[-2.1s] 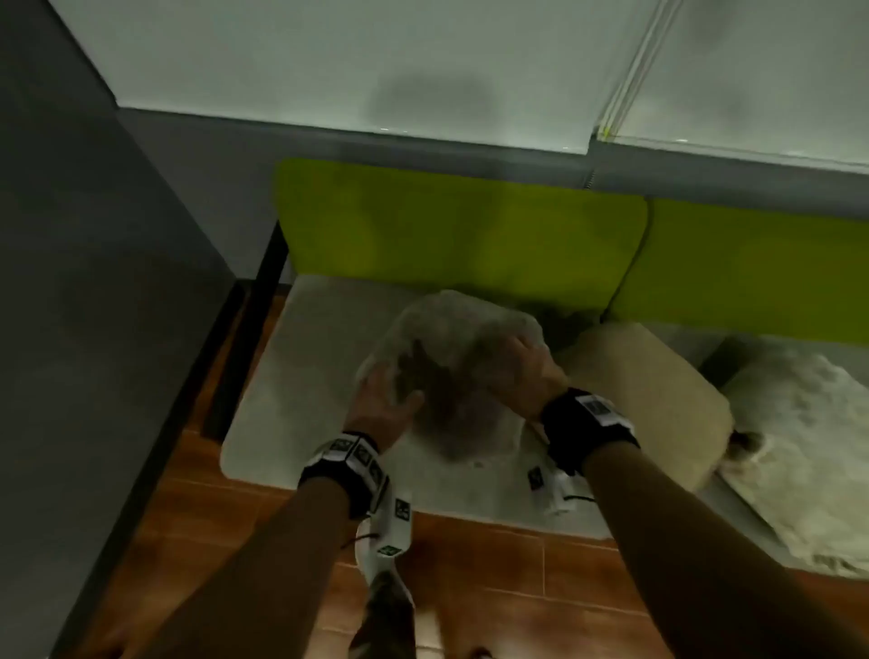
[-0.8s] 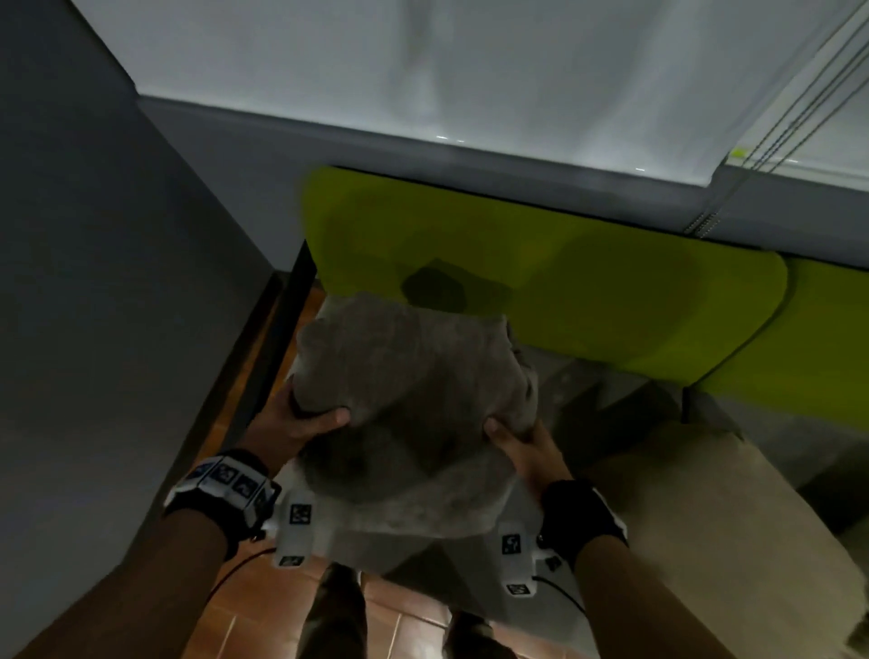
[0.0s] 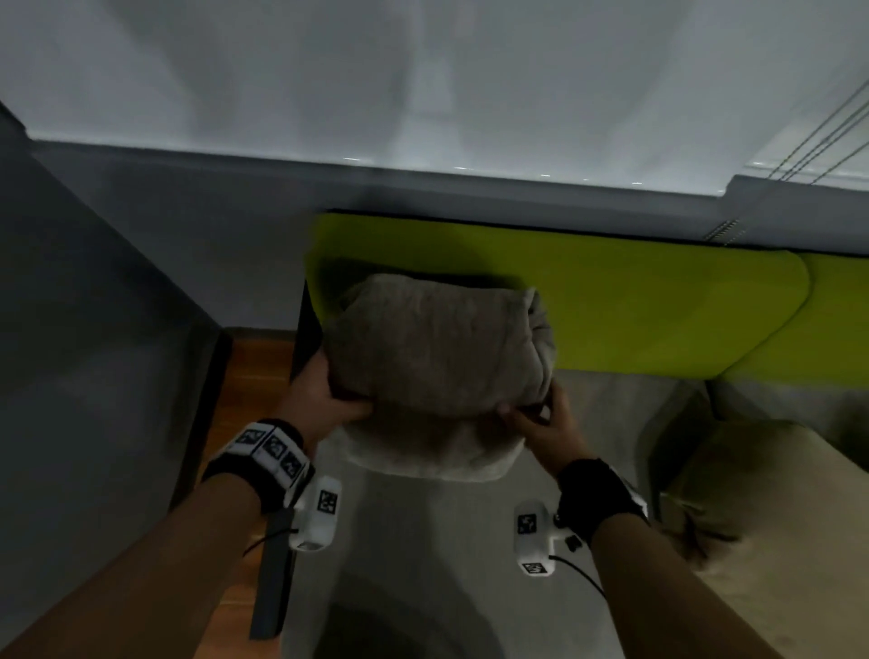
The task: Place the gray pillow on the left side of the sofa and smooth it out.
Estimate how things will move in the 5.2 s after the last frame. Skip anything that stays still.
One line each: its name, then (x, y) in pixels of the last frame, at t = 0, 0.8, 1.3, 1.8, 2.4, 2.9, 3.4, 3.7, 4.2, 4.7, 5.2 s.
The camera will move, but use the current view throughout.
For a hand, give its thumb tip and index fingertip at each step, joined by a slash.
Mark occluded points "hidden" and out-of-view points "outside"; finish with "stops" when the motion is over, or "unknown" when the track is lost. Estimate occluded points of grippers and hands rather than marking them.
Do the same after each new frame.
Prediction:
gray pillow: (437, 370) (433, 368) (435, 373) (425, 382) (430, 366) (440, 367) (455, 371) (433, 368) (438, 366) (421, 375) (442, 374)
left hand: (383, 406)/(352, 336) (383, 415)/(353, 372) (281, 362)/(290, 341) (349, 352)/(354, 332) (326, 336)/(329, 326) (336, 335)/(337, 320) (339, 329)/(334, 327) (326, 352)/(318, 367) (290, 320)/(287, 324) (302, 334)/(308, 319) (305, 317)/(288, 309)
right hand: (502, 404)/(533, 371) (497, 410)/(525, 376) (572, 339)/(573, 342) (517, 372)/(512, 358) (607, 314)/(609, 313) (638, 280)/(647, 280) (620, 284)/(623, 275) (497, 346)/(501, 305) (588, 298)/(596, 307) (504, 329)/(493, 316) (589, 304)/(587, 304)

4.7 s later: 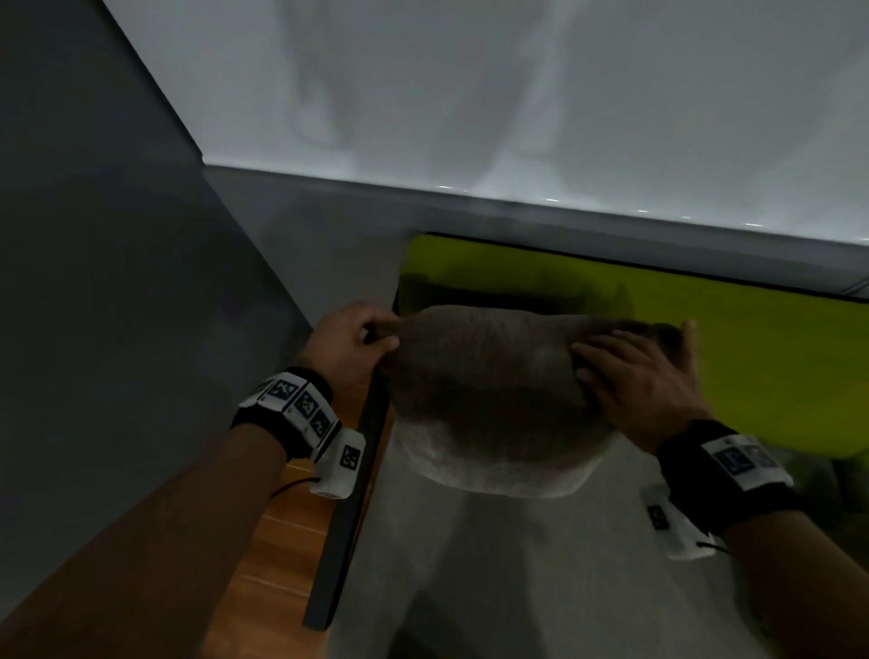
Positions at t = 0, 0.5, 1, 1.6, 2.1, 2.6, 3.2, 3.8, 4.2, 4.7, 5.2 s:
gray pillow: (500, 397) (521, 399) (522, 398) (517, 400) (518, 393) (526, 397) (521, 391) (519, 392) (510, 381) (509, 383) (506, 372)
left hand: (392, 341)/(400, 329) (399, 326)/(385, 317) (399, 341)/(396, 351) (380, 325)/(380, 323) (368, 291)/(365, 292) (373, 299)/(380, 285) (365, 280)/(370, 276) (494, 431)/(504, 387) (425, 361)/(357, 322) (442, 335)/(421, 321) (484, 363)/(483, 319)
right hand: (592, 362)/(580, 348) (693, 348)/(690, 348) (701, 344)/(704, 340) (681, 354)/(687, 363) (731, 346)/(720, 364) (757, 398)/(728, 377) (712, 376)/(719, 384) (487, 453)/(488, 402) (580, 379)/(653, 328) (589, 404)/(636, 378) (541, 364)/(566, 321)

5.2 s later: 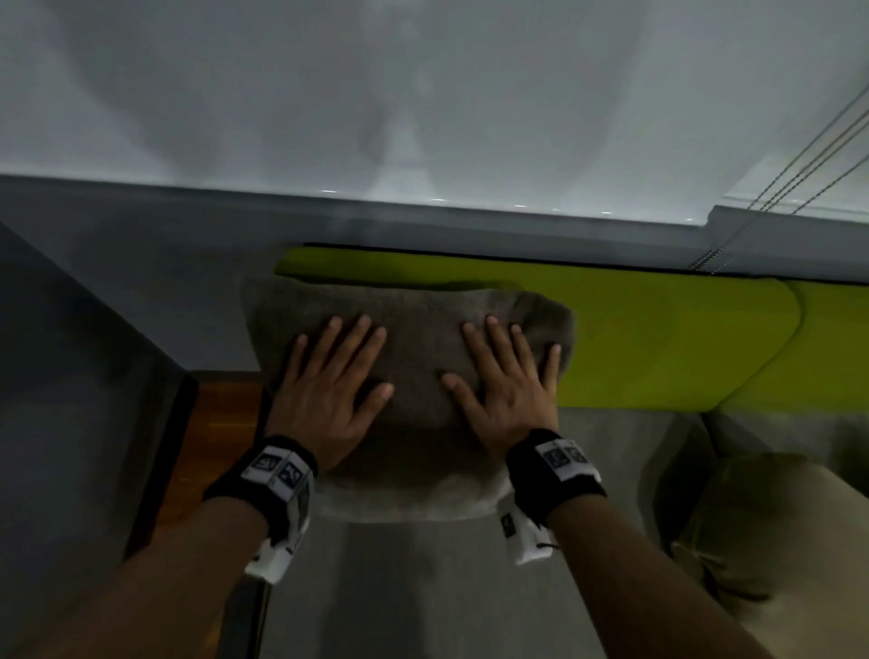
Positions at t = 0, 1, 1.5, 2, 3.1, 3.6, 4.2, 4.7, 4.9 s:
gray pillow: (411, 394) (423, 412) (415, 383) (417, 418) (420, 412) (428, 422) (428, 420) (416, 418) (430, 407)
left hand: (386, 389)/(379, 337) (259, 326)/(223, 303) (381, 358)/(367, 313) (235, 346)/(255, 341) (331, 318)/(328, 307) (273, 310)/(268, 336) (269, 323)/(244, 329) (256, 390)/(261, 383) (266, 362)/(270, 373)
right hand: (448, 379)/(467, 327) (590, 344)/(617, 313) (437, 363)/(450, 314) (584, 367)/(567, 351) (518, 330)/(513, 325) (582, 342)/(586, 341) (618, 358)/(618, 347) (561, 378)/(555, 374) (584, 369)/(585, 378)

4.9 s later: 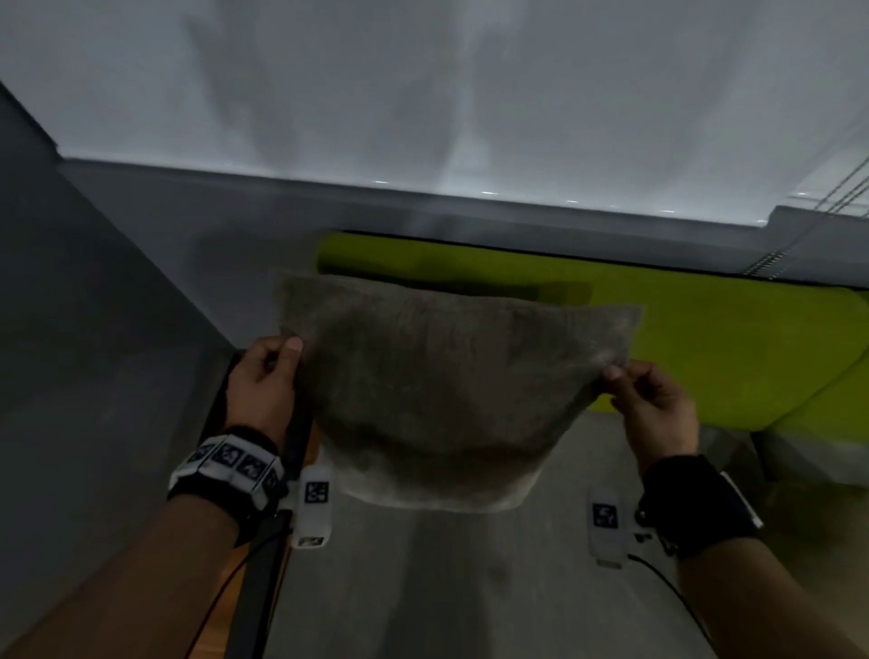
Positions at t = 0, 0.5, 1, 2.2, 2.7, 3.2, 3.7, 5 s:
gray pillow: (445, 391) (424, 398) (450, 399) (479, 396) (459, 398) (447, 403) stops
left hand: (294, 335)/(299, 347) (332, 455)/(324, 467) (436, 508)/(401, 464) (402, 342)/(344, 262) (409, 442)/(355, 370) (376, 439)/(334, 376) (352, 361)/(366, 357) (342, 374)/(353, 351)
right hand: (609, 368)/(609, 376) (480, 370)/(485, 330) (446, 443)/(485, 321) (542, 439)/(564, 382) (526, 441)/(550, 399) (513, 441)/(545, 398) (553, 387)/(542, 384) (567, 381)/(571, 379)

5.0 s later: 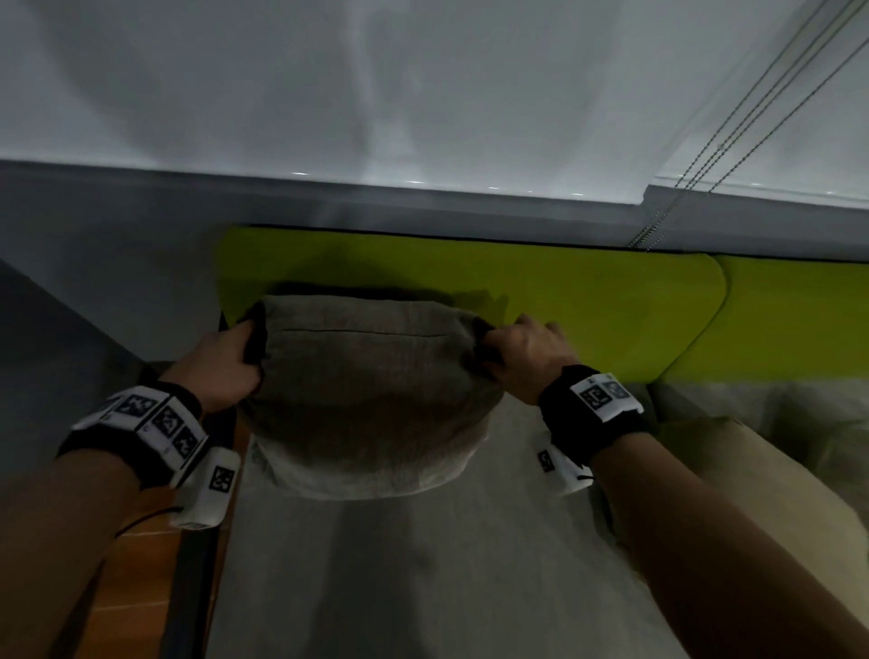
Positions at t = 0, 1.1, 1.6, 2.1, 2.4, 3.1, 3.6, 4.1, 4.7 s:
left hand: (255, 372)/(266, 348) (266, 357)/(271, 342) (266, 361)/(272, 341) (278, 370)/(286, 339) (262, 350)/(262, 333) (195, 297)/(185, 294) (410, 320)/(401, 307) (498, 365)/(497, 359) (504, 348)/(507, 332)
right hand: (479, 355)/(484, 353) (531, 318)/(531, 316) (520, 319)/(519, 340) (481, 365)/(480, 362) (549, 316)/(550, 319) (526, 338)/(527, 331) (525, 342)/(522, 344) (545, 356)/(555, 350) (521, 351)/(523, 351)

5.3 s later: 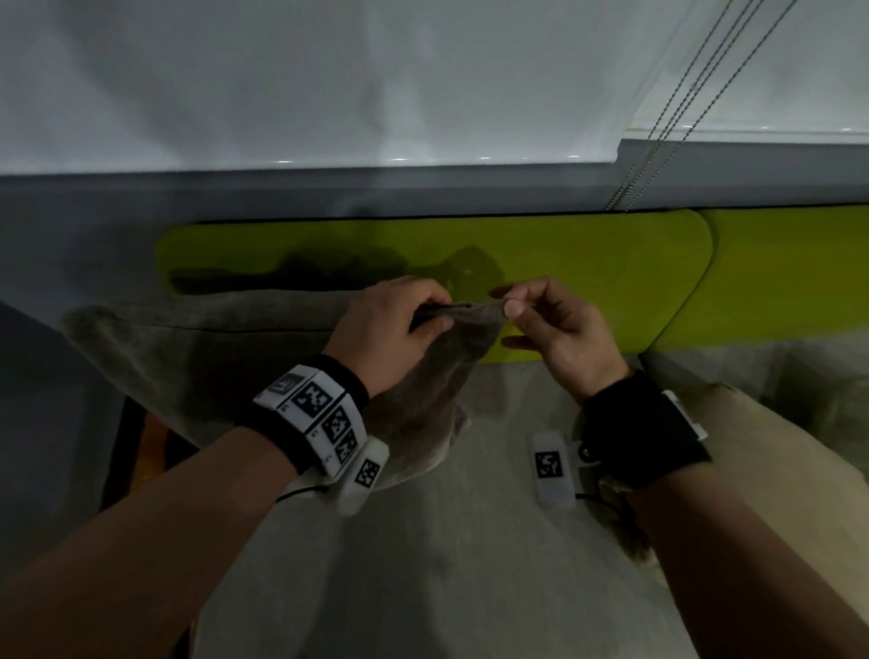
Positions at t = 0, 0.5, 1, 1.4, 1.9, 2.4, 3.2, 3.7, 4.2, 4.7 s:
gray pillow: (299, 383) (324, 384) (302, 398) (318, 371) (315, 384) (306, 388) (320, 388) (320, 387) (318, 373) (330, 384)
left hand: (450, 320)/(448, 305) (205, 352)/(197, 300) (201, 327)/(178, 288) (271, 334)/(262, 293) (122, 308)/(123, 295) (112, 289)/(85, 260) (175, 285)/(176, 296) (148, 257)/(136, 285) (262, 352)/(241, 302) (257, 422)/(205, 363)
right hand: (502, 310)/(505, 304) (495, 291)/(501, 291) (403, 296)/(409, 250) (340, 337)/(362, 284) (459, 277)/(480, 263) (460, 270)/(488, 241) (422, 287)/(443, 266) (468, 276)/(487, 259) (355, 352)/(372, 297) (400, 408)/(442, 338)

